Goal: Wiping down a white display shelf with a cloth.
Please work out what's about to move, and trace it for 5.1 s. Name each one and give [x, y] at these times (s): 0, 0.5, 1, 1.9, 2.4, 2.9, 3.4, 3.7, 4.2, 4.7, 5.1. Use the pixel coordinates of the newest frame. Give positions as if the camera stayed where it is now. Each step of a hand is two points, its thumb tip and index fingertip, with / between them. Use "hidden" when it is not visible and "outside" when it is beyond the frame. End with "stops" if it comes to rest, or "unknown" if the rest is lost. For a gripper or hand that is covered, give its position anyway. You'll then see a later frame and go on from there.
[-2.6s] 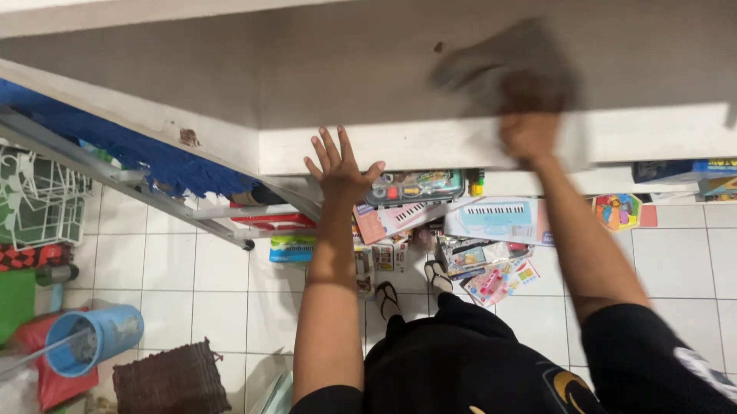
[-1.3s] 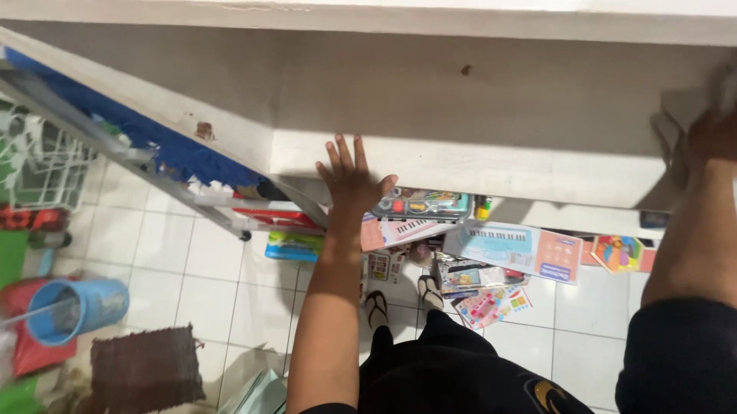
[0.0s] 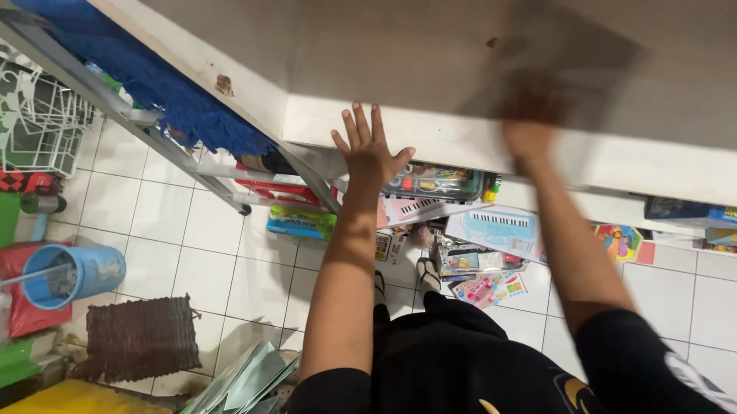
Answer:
grey cleaning cloth: [558, 80] [674, 69] [628, 41] [547, 37] [355, 68] [492, 110] [484, 95] [694, 105] [510, 66] [733, 77] [394, 61]
left hand: [413, 151]/[372, 106] [413, 149]/[372, 104] [415, 147]/[374, 104] [403, 161]/[376, 116] [368, 139]/[367, 133] [417, 132]/[389, 96] [425, 132]/[382, 92] [424, 131]/[394, 95] [420, 128]/[388, 93] [422, 121]/[390, 87] [414, 129]/[397, 105]
right hand: [509, 109]/[524, 79] [643, 102]/[654, 96] [581, 25]/outside [493, 65]/[504, 29] [333, 119]/[320, 97] [528, 103]/[524, 92] [464, 106]/[466, 77] [670, 87]/[704, 76] [490, 76]/[488, 52] [638, 87]/[663, 63] [382, 78]/[374, 57]

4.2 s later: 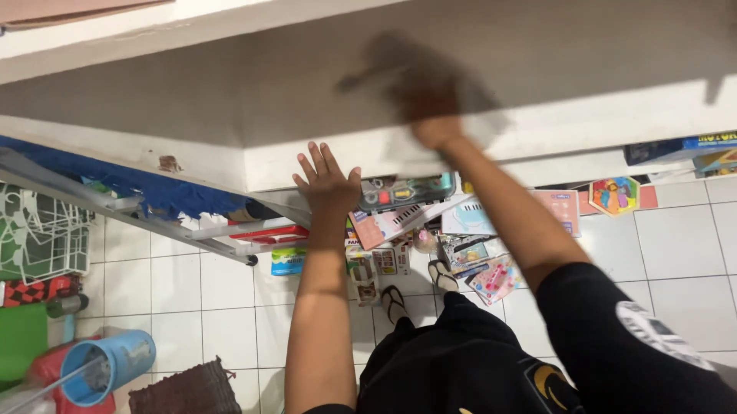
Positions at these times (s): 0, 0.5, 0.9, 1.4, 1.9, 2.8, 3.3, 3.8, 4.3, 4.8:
grey cleaning cloth: [426, 94] [633, 58] [316, 118] [494, 63] [628, 91] [605, 61] [318, 79] [376, 90] [523, 82] [326, 87]
left hand: [358, 171]/[320, 146] [357, 164]/[319, 141] [353, 172]/[334, 153] [355, 163]/[320, 140] [353, 163]/[315, 139] [359, 155]/[326, 133] [357, 160]/[325, 131] [351, 177]/[326, 149] [352, 186]/[326, 151] [349, 190]/[326, 159]
right hand: [411, 108]/[404, 86] [552, 84]/[569, 58] [308, 136]/[298, 119] [443, 33]/[439, 11] [596, 114]/[625, 99] [574, 51]/[601, 25] [276, 104]/[288, 82] [340, 121]/[345, 85] [484, 97]/[505, 67] [297, 112]/[297, 78]

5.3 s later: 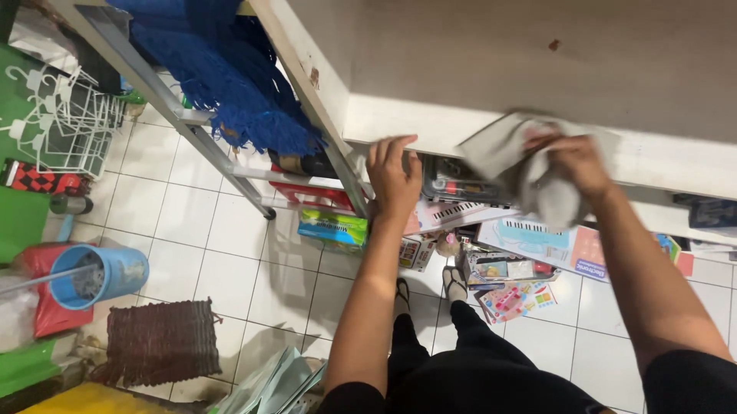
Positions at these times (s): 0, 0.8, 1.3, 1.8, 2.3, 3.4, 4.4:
grey cleaning cloth: [539, 161] outside [479, 73] outside [501, 70] [479, 87] [531, 133]
left hand: [411, 154]/[414, 140] [435, 106]/[408, 80] [438, 106]/[416, 79] [441, 104]/[419, 77] [443, 108]/[422, 79] [443, 125]/[417, 97] [430, 245]/[421, 223]
right hand: [551, 153]/[537, 153] [717, 112]/outside [462, 78]/[466, 53] [725, 131]/outside [476, 63]/[481, 42] [436, 117]/[453, 78] [492, 119]/[506, 98]

